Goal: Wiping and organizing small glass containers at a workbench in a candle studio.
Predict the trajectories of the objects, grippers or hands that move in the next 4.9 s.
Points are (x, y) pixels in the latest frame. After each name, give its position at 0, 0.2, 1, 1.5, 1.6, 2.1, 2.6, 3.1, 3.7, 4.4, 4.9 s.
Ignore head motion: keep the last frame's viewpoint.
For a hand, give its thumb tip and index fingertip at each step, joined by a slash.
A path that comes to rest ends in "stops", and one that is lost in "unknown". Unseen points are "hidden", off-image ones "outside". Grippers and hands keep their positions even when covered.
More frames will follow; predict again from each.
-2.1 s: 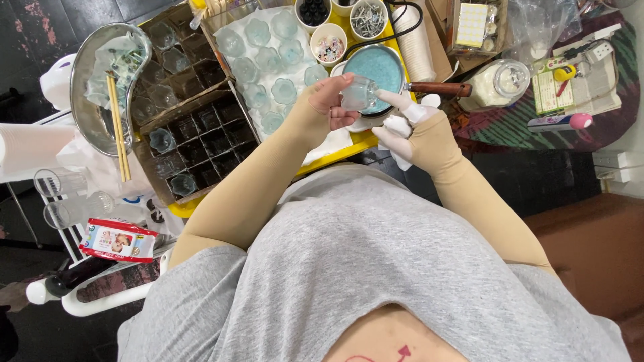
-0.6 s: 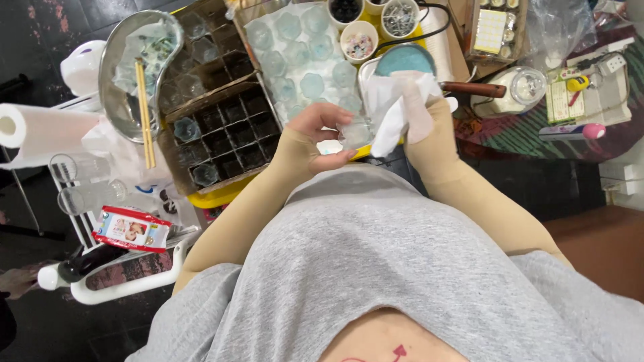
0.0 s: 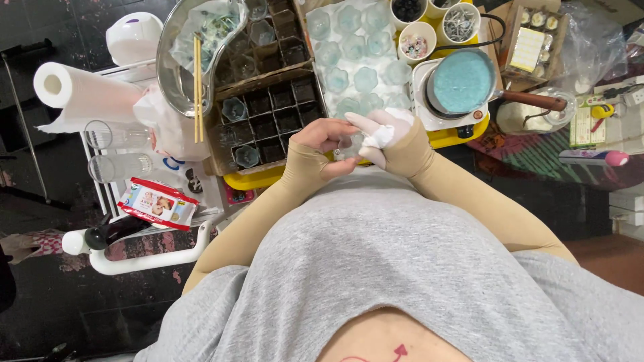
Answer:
small clear flower-shaped glass cup: (348, 145) (348, 141) (354, 134) (350, 142) (351, 141) (366, 141) (374, 140) (364, 126) (366, 133) (370, 139) (374, 145)
white wet wipe: (383, 134) (393, 129) (379, 144) (372, 149) (377, 145) (406, 129) (420, 118) (380, 133) (411, 135) (392, 139) (403, 126)
left hand: (356, 159)/(353, 132) (347, 160)/(342, 127) (360, 149)/(351, 113) (370, 158)/(357, 115) (371, 155)/(353, 115) (368, 159)/(343, 124) (374, 162)/(360, 120) (376, 148)/(348, 97) (354, 145)/(340, 92) (374, 158)/(378, 114) (380, 163)/(375, 114)
right hand: (360, 148)/(350, 116) (372, 142)/(362, 121) (414, 116)/(363, 111) (375, 119)/(372, 122) (378, 114)/(373, 123) (429, 94)/(411, 99) (456, 77)/(423, 74) (378, 127)/(370, 99) (395, 141)/(389, 125) (389, 118)/(372, 114) (402, 107)/(394, 126)

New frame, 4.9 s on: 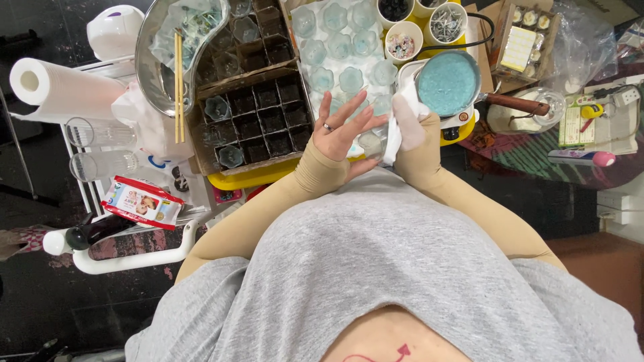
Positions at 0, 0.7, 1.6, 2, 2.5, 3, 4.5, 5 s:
small clear flower-shaped glass cup: (372, 142) (366, 136) (352, 130) (367, 134) (365, 130) (351, 138) stops
small clear flower-shaped glass cup: (229, 156) (229, 156) (229, 156) (229, 156) (229, 156) (229, 156) (229, 153) (247, 157)
white wet wipe: (399, 123) (395, 132) (401, 121) (447, 128) (436, 134) (392, 130) (373, 133) (380, 141)
left hand: (376, 160)/(373, 111) (367, 153)/(362, 118) (364, 147)/(356, 114) (369, 153)/(367, 125) (367, 152)/(366, 113) (247, 162)/(229, 146) (249, 160)/(215, 152) (241, 164)/(253, 143)
right hand: (399, 104)/(390, 122) (386, 131)/(377, 119) (394, 107)/(393, 112) (456, 105)/(434, 110) (440, 112)/(421, 115) (389, 108)/(374, 110) (370, 116)/(356, 120) (378, 118)/(363, 120)

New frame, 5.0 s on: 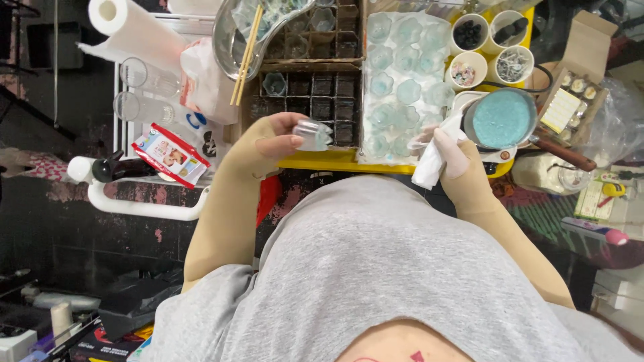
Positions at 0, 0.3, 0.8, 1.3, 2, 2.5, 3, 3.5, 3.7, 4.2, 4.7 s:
small clear flower-shaped glass cup: (313, 135) (368, 126) (468, 132) (489, 135) (448, 110) (420, 127) (399, 129) (431, 138) (460, 140) (468, 140) (421, 134)
white wet wipe: (435, 156) (446, 166) (458, 196) (483, 182) (472, 175) (473, 139) (446, 158) (471, 170) (489, 174) (487, 180) (474, 173)
left hand: (301, 140)/(312, 124) (351, 123)/(375, 111) (455, 142)/(461, 116) (476, 140)/(481, 118) (440, 89)/(449, 106) (412, 107)/(418, 122) (393, 106)/(405, 126) (433, 119)/(431, 138) (460, 120)/(455, 137) (469, 119)/(465, 135) (418, 114)/(421, 125)
right hand: (441, 133)/(423, 132) (447, 147)/(433, 140) (454, 188)/(490, 137) (480, 171)/(514, 131) (468, 168)/(502, 128) (484, 129)/(492, 122) (416, 164)/(427, 124) (432, 175)/(462, 134) (458, 173)/(493, 135) (505, 163)/(516, 131) (449, 169)/(488, 135)

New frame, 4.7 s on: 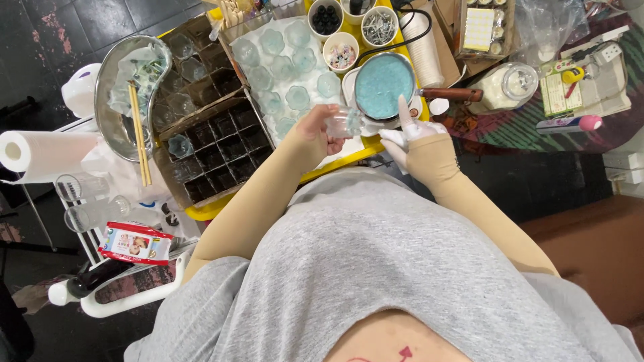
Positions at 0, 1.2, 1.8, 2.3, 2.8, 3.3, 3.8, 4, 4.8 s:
small clear flower-shaped glass cup: (343, 124) (321, 136) (305, 141) (312, 138) (310, 143) (308, 148) (313, 145) (320, 152) (314, 146)
white wet wipe: (408, 136) (363, 124) (337, 109) (347, 116) (333, 133) (360, 115) (359, 125) (356, 124) (356, 105)
left hand: (331, 107)/(342, 114) (324, 150)/(316, 125) (315, 154)/(299, 133) (320, 152)/(307, 127) (331, 160)/(285, 105) (327, 164)/(294, 119) (332, 167)/(302, 114) (339, 170)/(314, 119) (343, 157)/(292, 115)
right hand: (385, 142)/(402, 96) (372, 100)/(351, 80) (326, 101)/(314, 94) (343, 109)/(344, 99) (332, 141)/(313, 124) (365, 119)/(345, 110) (346, 133)/(337, 123) (379, 91)/(335, 95) (356, 98)/(346, 108)

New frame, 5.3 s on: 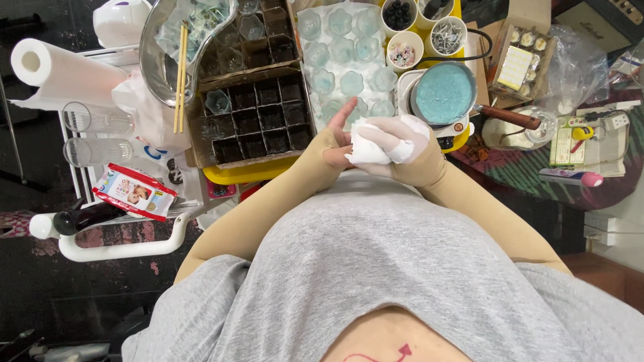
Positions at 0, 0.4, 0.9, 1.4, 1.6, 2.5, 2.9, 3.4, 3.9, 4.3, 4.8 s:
small clear flower-shaped glass cup: (360, 144) (362, 141) (365, 137) (374, 136) (374, 135) hidden hidden (385, 124) hidden hidden hidden
small clear flower-shaped glass cup: (216, 102) (216, 102) (216, 102) (216, 102) (216, 102) (215, 96) (220, 96) (216, 88) (304, 98) (362, 101) (385, 115)
white wet wipe: (373, 147) (375, 143) (436, 101) (457, 122) (451, 120) (402, 107) (407, 111) (417, 113) (411, 122) (404, 115) (396, 125)
left hand: (360, 151)/(353, 97) (363, 154)/(363, 113) (365, 142)/(342, 97) (375, 151)/(396, 101) (373, 150)/(396, 108) (236, 108)/(210, 89) (241, 105)/(219, 103) (236, 103)/(214, 95) (290, 104)/(315, 96) (337, 115)/(347, 94) (372, 144)/(366, 100)
right hand: (359, 165)/(360, 132) (361, 160)/(369, 128) (465, 89)/(430, 77) (469, 120)/(447, 113) (479, 112)/(439, 108) (422, 121)/(414, 99) (422, 125)/(416, 102) (421, 122)/(415, 112) (425, 114)/(401, 118) (422, 121)/(401, 112) (402, 110)/(381, 119)

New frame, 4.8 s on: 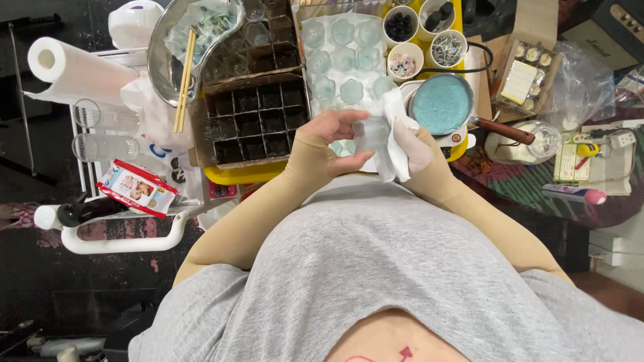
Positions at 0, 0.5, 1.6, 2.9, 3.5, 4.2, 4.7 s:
small clear flower-shaped glass cup: (371, 135) (370, 147) (374, 151) (526, 153) (496, 137) (375, 139) (364, 147)
white wet wipe: (392, 139) (392, 131) (402, 175) (502, 176) (482, 163) (399, 144) (391, 146)
left hand: (369, 156)/(364, 114) (370, 170)/(369, 128) (391, 176)/(389, 135) (401, 149)/(414, 114) (353, 113)/(381, 101) (379, 167)/(365, 117) (374, 165)/(359, 125)
right hand: (398, 124)/(378, 132) (374, 136)/(380, 102) (393, 130)/(369, 130) (520, 142)/(499, 133) (496, 127)/(468, 123) (401, 124)/(380, 114) (391, 140)/(385, 131)

